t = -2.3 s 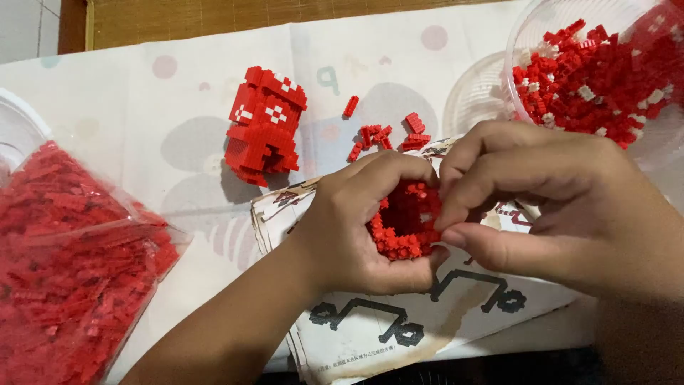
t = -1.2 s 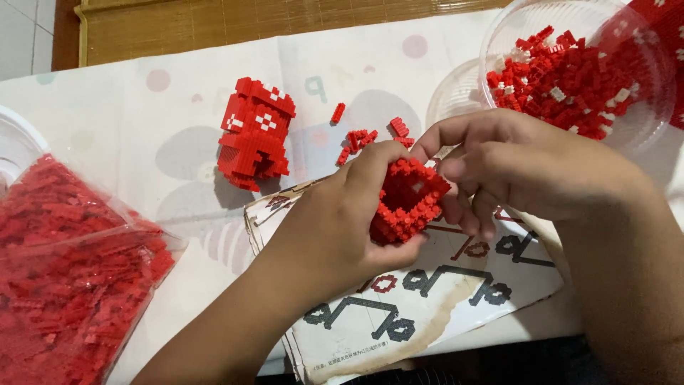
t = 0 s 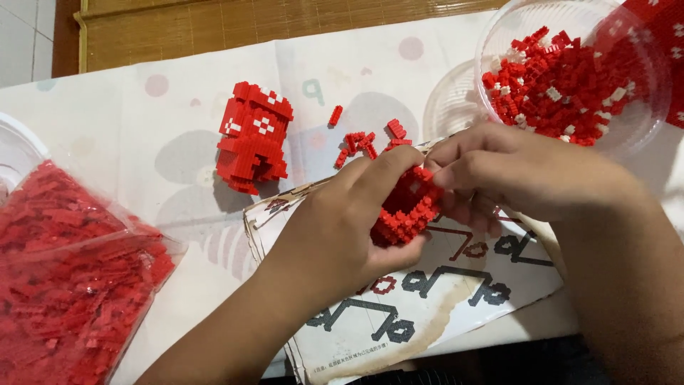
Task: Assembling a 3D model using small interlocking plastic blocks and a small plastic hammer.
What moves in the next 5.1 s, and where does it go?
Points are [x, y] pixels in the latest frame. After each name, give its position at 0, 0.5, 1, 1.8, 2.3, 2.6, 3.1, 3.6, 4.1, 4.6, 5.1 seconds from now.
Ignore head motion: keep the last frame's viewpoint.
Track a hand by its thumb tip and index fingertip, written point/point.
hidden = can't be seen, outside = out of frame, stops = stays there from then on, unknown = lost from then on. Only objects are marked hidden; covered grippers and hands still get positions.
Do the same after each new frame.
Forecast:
hollow red block model section: [407, 206] [403, 182] [370, 198] [368, 229] [369, 196] [368, 196] [369, 196] [370, 200] [370, 199] [377, 191] [381, 204]
left hand: [419, 244]/[415, 162] [406, 200]/[392, 153] [406, 280]/[395, 198] [404, 341]/[399, 262] [396, 234]/[390, 175] [390, 221]/[390, 173] [388, 219]/[391, 173] [389, 222]/[392, 179] [391, 223]/[394, 183] [357, 196]/[390, 157] [429, 257]/[400, 188]
right hand: [432, 180]/[454, 212] [443, 182]/[454, 186] [427, 270]/[429, 224] [438, 318]/[429, 290] [411, 228]/[415, 200] [406, 210]/[414, 193] [409, 207]/[415, 195] [409, 215]/[418, 206] [410, 217]/[422, 212] [443, 169]/[415, 159] [514, 199]/[449, 191]

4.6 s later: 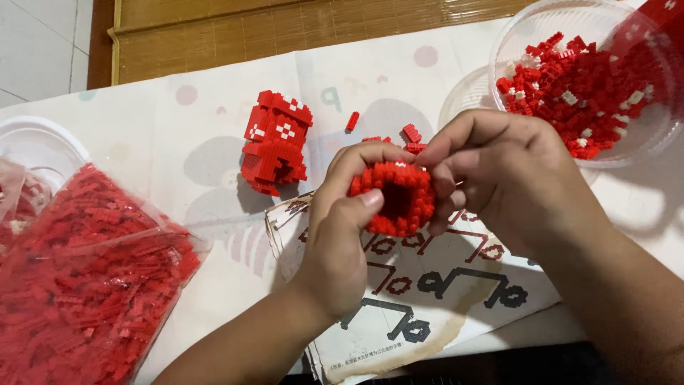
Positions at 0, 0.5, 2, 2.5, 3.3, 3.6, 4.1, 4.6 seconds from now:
hollow red block model section: [392, 195] [396, 206] [386, 148] [383, 151] [384, 158] [387, 161] [372, 150] [390, 160]
small red brick: hidden hidden hidden hidden hidden hidden [439, 127] [429, 165]
left hand: [373, 198]/[404, 162] [442, 256]/[414, 191] [397, 172]/[389, 130] [365, 158]/[336, 112] [361, 172]/[354, 110] [366, 168]/[364, 105] [332, 139]/[351, 102] [374, 165]/[389, 117]
right hand: [456, 173]/[429, 164] [524, 201]/[462, 193] [412, 194]/[427, 123] [424, 163]/[425, 123] [398, 168]/[407, 158] [401, 172]/[402, 161] [440, 139]/[454, 132] [424, 169]/[441, 175]

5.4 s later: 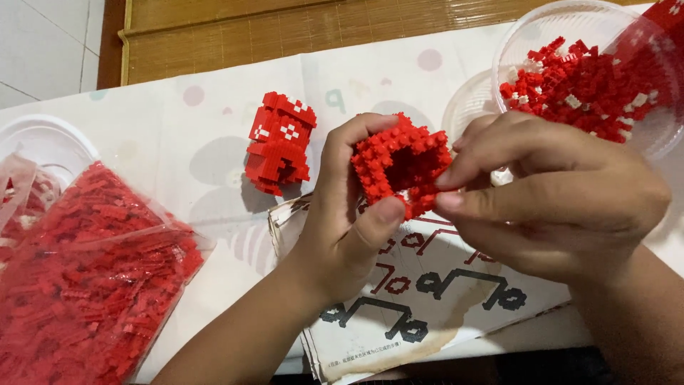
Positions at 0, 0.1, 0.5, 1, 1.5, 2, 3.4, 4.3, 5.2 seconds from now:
hollow red block model section: [401, 166] [397, 164] [399, 167] [398, 168] [397, 168] [399, 168] [399, 174] [407, 194] [395, 165]
left hand: [397, 200]/[392, 125] [393, 198]/[389, 123] [404, 220]/[390, 127] [401, 219]/[387, 125] [400, 214]/[386, 126] [401, 212]/[388, 128] [367, 148]/[401, 151] [364, 147]/[436, 182] [381, 163]/[391, 139]
right hand: [435, 210]/[447, 202] [426, 213]/[437, 206] [437, 213]/[446, 183] [445, 224]/[445, 203] [438, 221]/[440, 208] [440, 220]/[437, 204] [410, 227]/[413, 130] [416, 193]/[417, 149] [429, 178]/[434, 91]

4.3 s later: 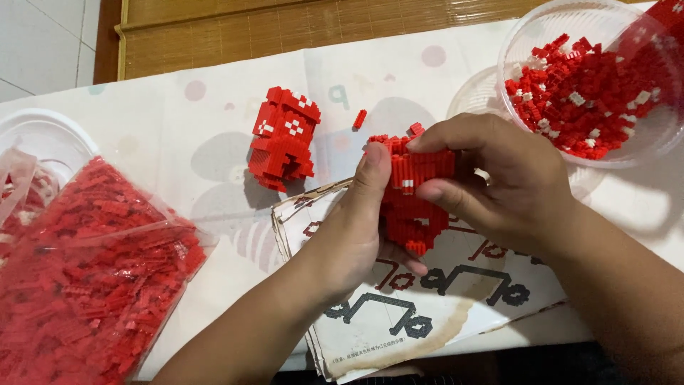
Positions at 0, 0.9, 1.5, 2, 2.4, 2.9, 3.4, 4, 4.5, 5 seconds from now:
hollow red block model section: [415, 190] [403, 161] [386, 150] [369, 153] [384, 155] [397, 168] [402, 171] [399, 168] [407, 164] [407, 167]
left hand: [374, 143]/[443, 179] [391, 159]/[399, 135] [412, 184]/[373, 128] [393, 188]/[359, 123] [403, 189]/[365, 126] [412, 193]/[378, 134] [419, 198]/[386, 144] [418, 193]/[386, 140] [409, 170]/[397, 132] [415, 177]/[398, 133]
right hand: [424, 189]/[425, 145] [438, 174]/[445, 87] [481, 124]/[452, 108] unknown

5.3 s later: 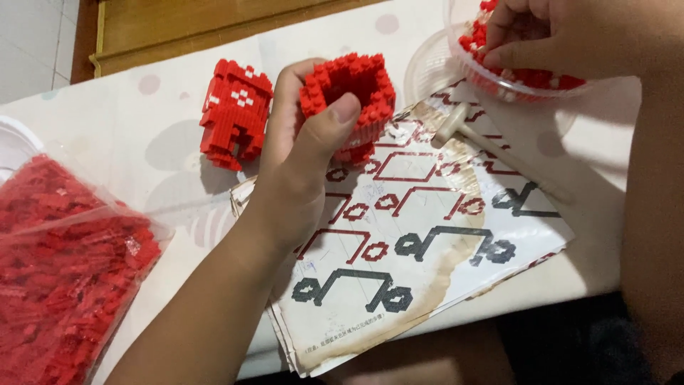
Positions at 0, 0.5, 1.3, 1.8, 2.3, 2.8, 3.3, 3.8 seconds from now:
hollow red block model section: [347, 105] [355, 107] [349, 95] [348, 93] [353, 106] [352, 86] [362, 89] [365, 97]
small red brick: hidden hidden [461, 42] [463, 72] [438, 99] [405, 133] [394, 151] [393, 161]
left hand: [348, 103]/[342, 78] [356, 110]/[348, 81] [359, 123]/[346, 68] [325, 123]/[324, 19] [332, 124]/[354, 21] [342, 190]/[322, 5] [362, 174]/[332, 1] [370, 179]/[354, 14]
right hand: [493, 56]/[496, 53] [492, 41]/[486, 14] [463, 66]/[449, 78] [449, 96]/[478, 46] unknown

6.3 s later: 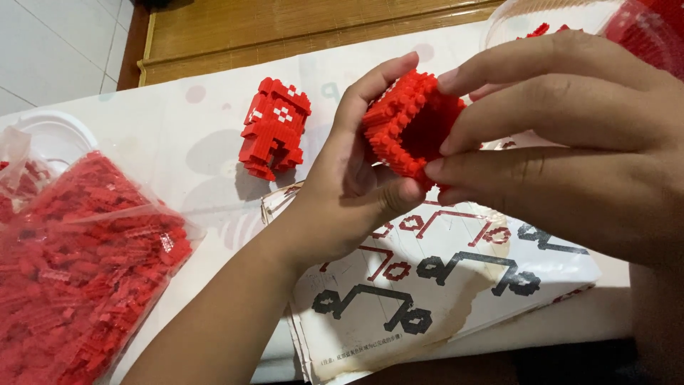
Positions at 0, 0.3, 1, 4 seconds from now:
left hand: [420, 186]/[410, 61] [423, 188]/[412, 62] [433, 176]/[400, 64] [407, 170]/[416, 83]

